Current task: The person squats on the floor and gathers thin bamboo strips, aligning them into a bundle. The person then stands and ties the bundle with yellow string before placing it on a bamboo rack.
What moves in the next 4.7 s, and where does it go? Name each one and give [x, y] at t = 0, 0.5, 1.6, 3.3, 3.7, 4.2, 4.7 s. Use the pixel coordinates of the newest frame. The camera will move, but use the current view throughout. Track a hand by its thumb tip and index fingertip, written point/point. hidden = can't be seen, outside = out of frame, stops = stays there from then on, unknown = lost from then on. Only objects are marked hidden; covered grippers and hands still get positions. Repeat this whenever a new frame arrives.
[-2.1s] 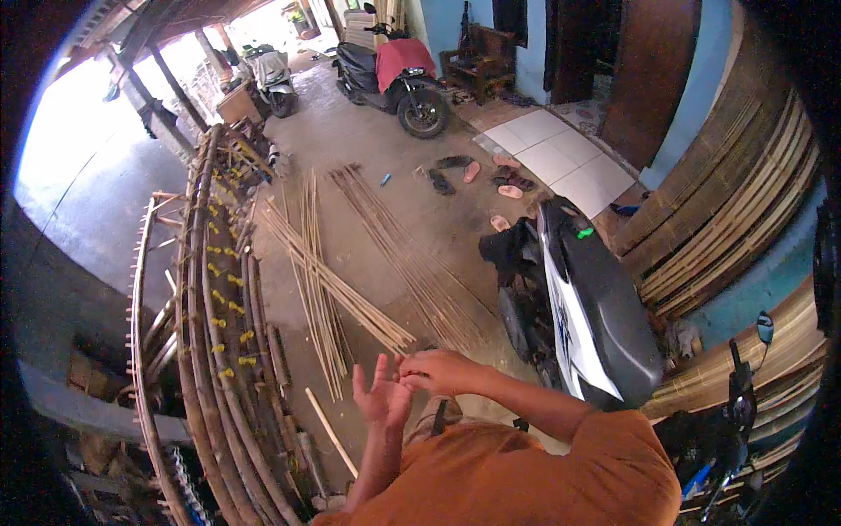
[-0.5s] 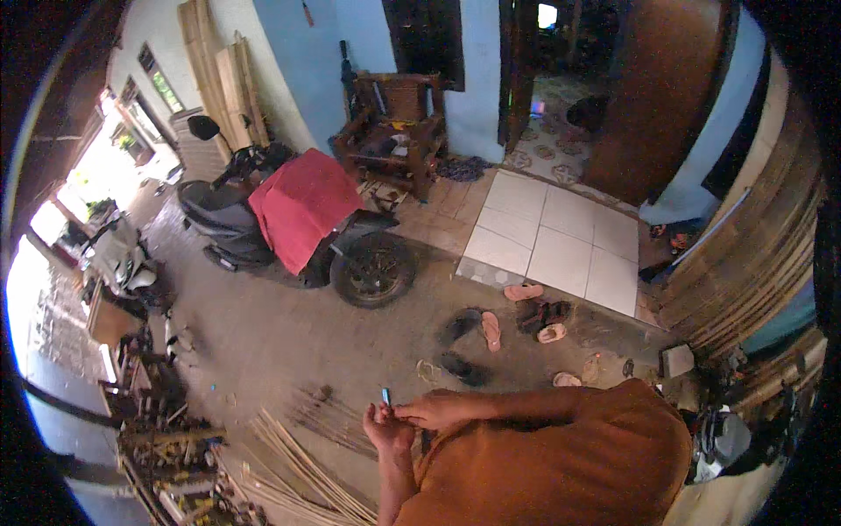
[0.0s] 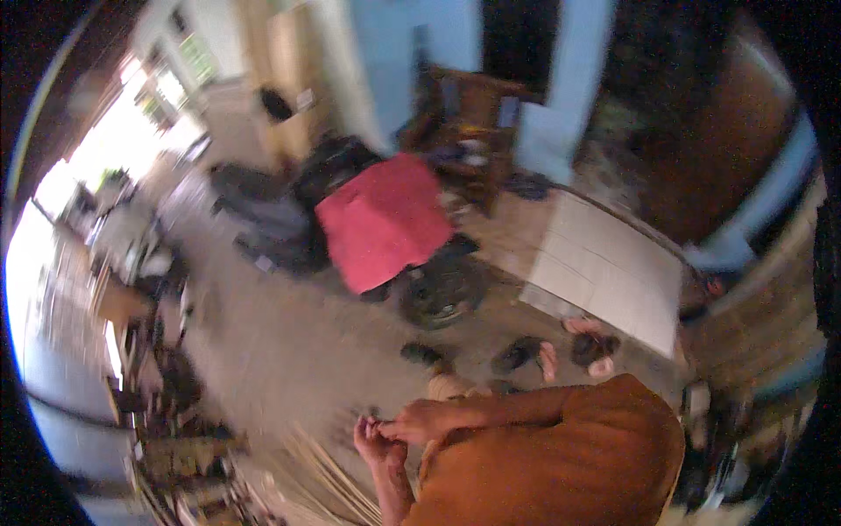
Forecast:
bunch of dark thin bamboo strips: [396, 415] [396, 415] [396, 415] [396, 415] [364, 445] [366, 440] [355, 437]
left hand: [358, 414]/[369, 419] [296, 425]/[299, 416] [276, 418]/[270, 416] [342, 434]/[348, 444] [351, 435]/[358, 438] [360, 423]/[366, 420] [349, 425]/[350, 422]
right hand: [398, 441]/[386, 433] [313, 406]/[309, 411] [244, 408]/[255, 406] [320, 439]/[322, 437] [320, 429]/[321, 426] [328, 420]/[333, 423] [324, 414]/[328, 413]

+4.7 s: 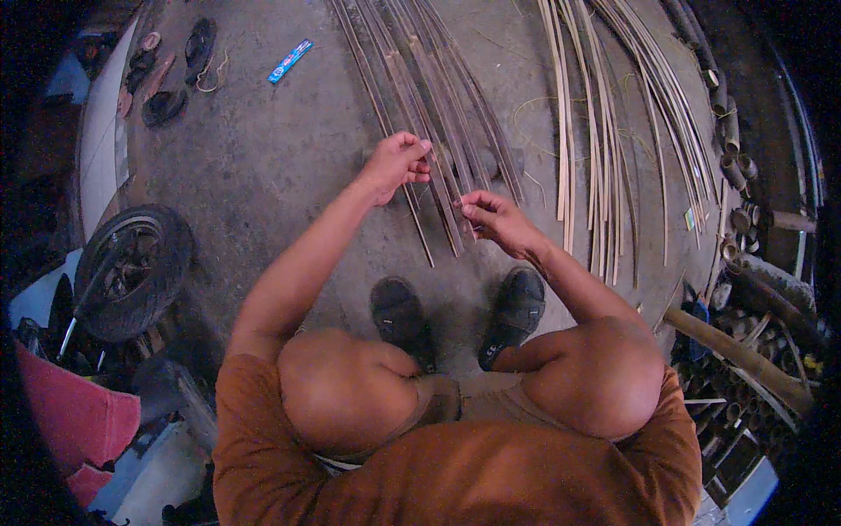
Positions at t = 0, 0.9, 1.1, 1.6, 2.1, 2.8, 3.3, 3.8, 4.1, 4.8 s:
bunch of dark thin bamboo strips: [431, 99] [434, 95] [435, 99] [437, 87] [430, 82] [448, 81] [468, 80] [467, 73] [465, 79] [456, 82]
left hand: [426, 139]/[425, 149] [427, 143]/[428, 150] [411, 142]/[408, 145] [418, 160]/[415, 140] [431, 141]/[421, 138] [417, 129]/[406, 126] [398, 138]/[375, 124] [453, 128]/[437, 128] [455, 132]/[452, 139] [459, 133]/[457, 136]
right hand: [466, 208]/[459, 205] [464, 219]/[457, 209] [502, 177]/[496, 172] [464, 202]/[469, 200] [458, 197]/[457, 197] [486, 178]/[492, 183] [536, 178]/[536, 178] [506, 199]/[508, 204] [495, 202]/[497, 205] [488, 206]/[488, 208]

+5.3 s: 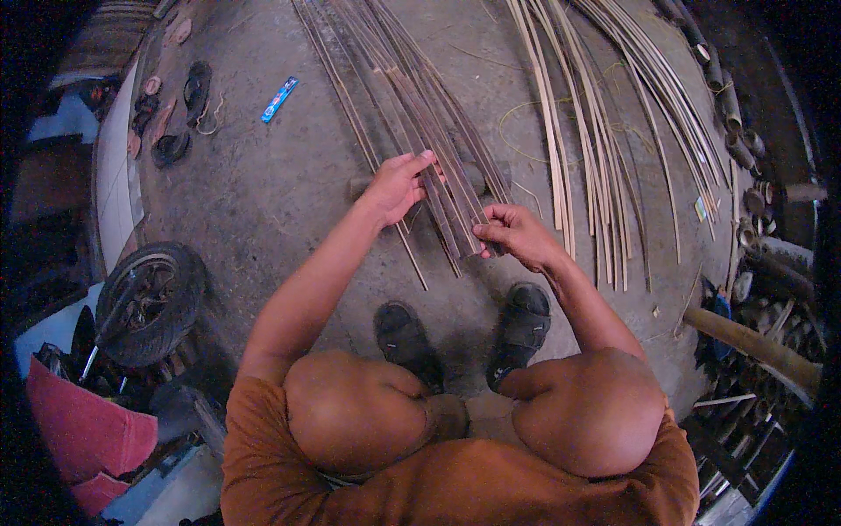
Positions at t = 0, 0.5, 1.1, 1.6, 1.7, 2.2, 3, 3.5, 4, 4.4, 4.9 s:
bunch of dark thin bamboo strips: [407, 105] [411, 102] [404, 106] [393, 71] [392, 71] [408, 71] [386, 85] [381, 60] [413, 70] [404, 76] [402, 80]
thin bamboo strip: hidden hidden hidden [511, 25] outside [558, 36] hidden hidden hidden hidden hidden
thin bamboo strip: hidden hidden hidden hidden hidden hidden hidden hidden hidden outside [539, 18]
left hand: [428, 153]/[435, 158] [425, 159]/[429, 160] [439, 161]/[441, 160] [444, 163]/[448, 166] [447, 162]/[449, 165] [470, 172]/[472, 174] [470, 184]/[473, 188] [445, 184]/[452, 189] [491, 171]/[490, 175] [474, 173]/[474, 180] [468, 176]/[471, 185]
right hand: [477, 231]/[479, 234] [484, 217]/[480, 216] [466, 221]/[467, 220] [573, 173]/[573, 161] [596, 174]/[592, 166] [599, 206]/[595, 205] [576, 159]/[583, 143] [701, 146]/[702, 140] [583, 145]/[585, 120] [555, 180]/[563, 155] [566, 178]/[564, 171]

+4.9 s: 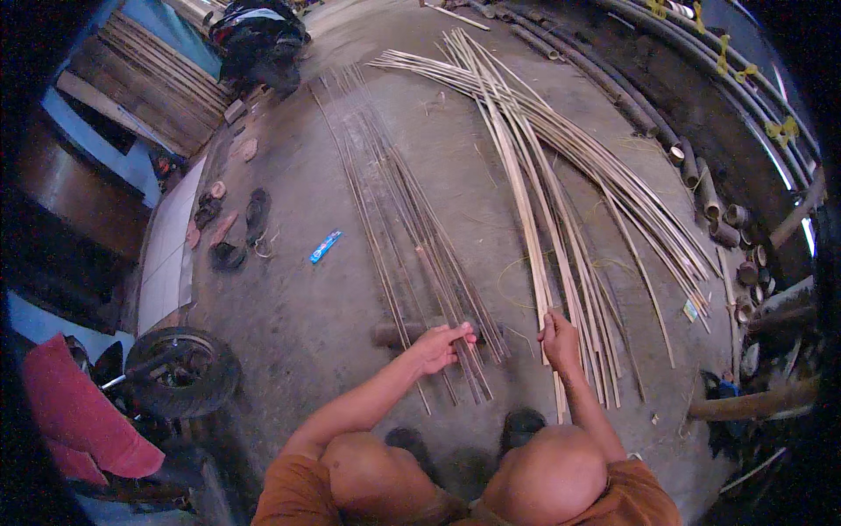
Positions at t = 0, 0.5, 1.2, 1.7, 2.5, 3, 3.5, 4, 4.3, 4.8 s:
bunch of dark thin bamboo strips: [418, 247] [413, 243] [407, 237] [443, 262] [449, 265] [445, 268] [438, 277] [414, 300] [413, 301] [441, 291]
left hand: [466, 324]/[470, 331] [454, 318]/[466, 320] [424, 302]/[430, 301] [471, 303]/[476, 305] [460, 317]/[438, 291] [443, 307]/[431, 293] [398, 318]/[386, 314] [419, 327]/[415, 330] [423, 332]/[421, 334] [410, 308]/[414, 306]
right hand: [548, 318]/[548, 313] [492, 336]/[496, 316] [680, 244]/[685, 244] [516, 343]/[509, 339] [506, 340]/[505, 336] [490, 349]/[489, 343] [474, 367]/[472, 359] [449, 374]/[446, 369] [449, 381]/[447, 375] [478, 387]/[481, 388]

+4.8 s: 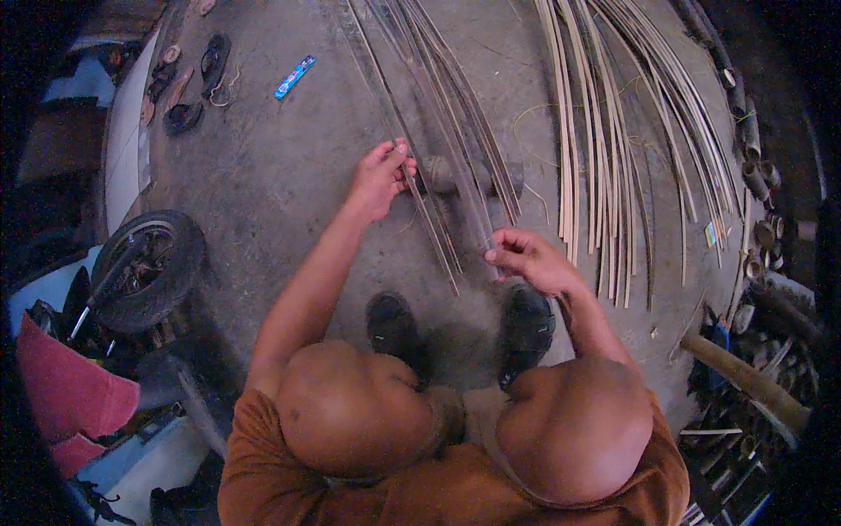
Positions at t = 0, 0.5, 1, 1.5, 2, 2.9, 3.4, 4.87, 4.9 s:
bunch of dark thin bamboo strips: [447, 125] [500, 97] [471, 106] [473, 102] [465, 104] [465, 105] [467, 102] [472, 83] [477, 74]
left hand: [403, 144]/[406, 143] [408, 152]/[387, 134] [458, 151]/[437, 128] [469, 153]/[444, 134] [473, 159]/[457, 150] [483, 152]/[477, 155] [480, 156]/[472, 144] [458, 160]/[440, 135] [455, 164]/[436, 136]
right hand: [490, 258]/[493, 260] [568, 201]/[560, 206] [524, 202]/[522, 208] [530, 202]/[529, 209] [522, 208]/[520, 209] [516, 208]/[510, 210] [542, 187]/[537, 184] [525, 215]/[519, 201] [536, 209]/[529, 193]

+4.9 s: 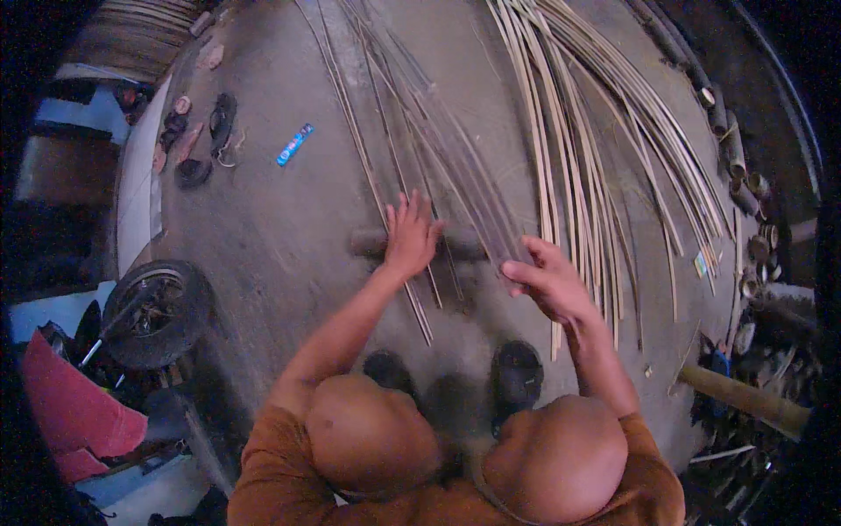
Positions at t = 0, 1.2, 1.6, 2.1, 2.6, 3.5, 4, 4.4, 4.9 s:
bunch of dark thin bamboo strips: [447, 145] [413, 126] [411, 132] [411, 144] stops
pale bamboo strip: hidden hidden [447, 90] [561, 111] hidden hidden hidden hidden hidden
pale bamboo strip: hidden hidden hidden hidden hidden [585, 23] [633, 63] hidden hidden
left hand: [440, 225]/[422, 199] [448, 199]/[457, 200] [447, 206]/[454, 200] [464, 249]/[465, 248] [480, 248]/[484, 246] [460, 241]/[461, 241] [460, 236]/[466, 236] [468, 230]/[473, 233] [467, 232]/[471, 236]
right hand: [504, 267]/[500, 252] [554, 212]/[549, 214] [550, 266]/[540, 267] [586, 267]/[584, 263] [528, 275]/[535, 252] [681, 191]/[683, 190] [722, 204]/[729, 198] [494, 279]/[491, 262] [551, 249]/[551, 233]

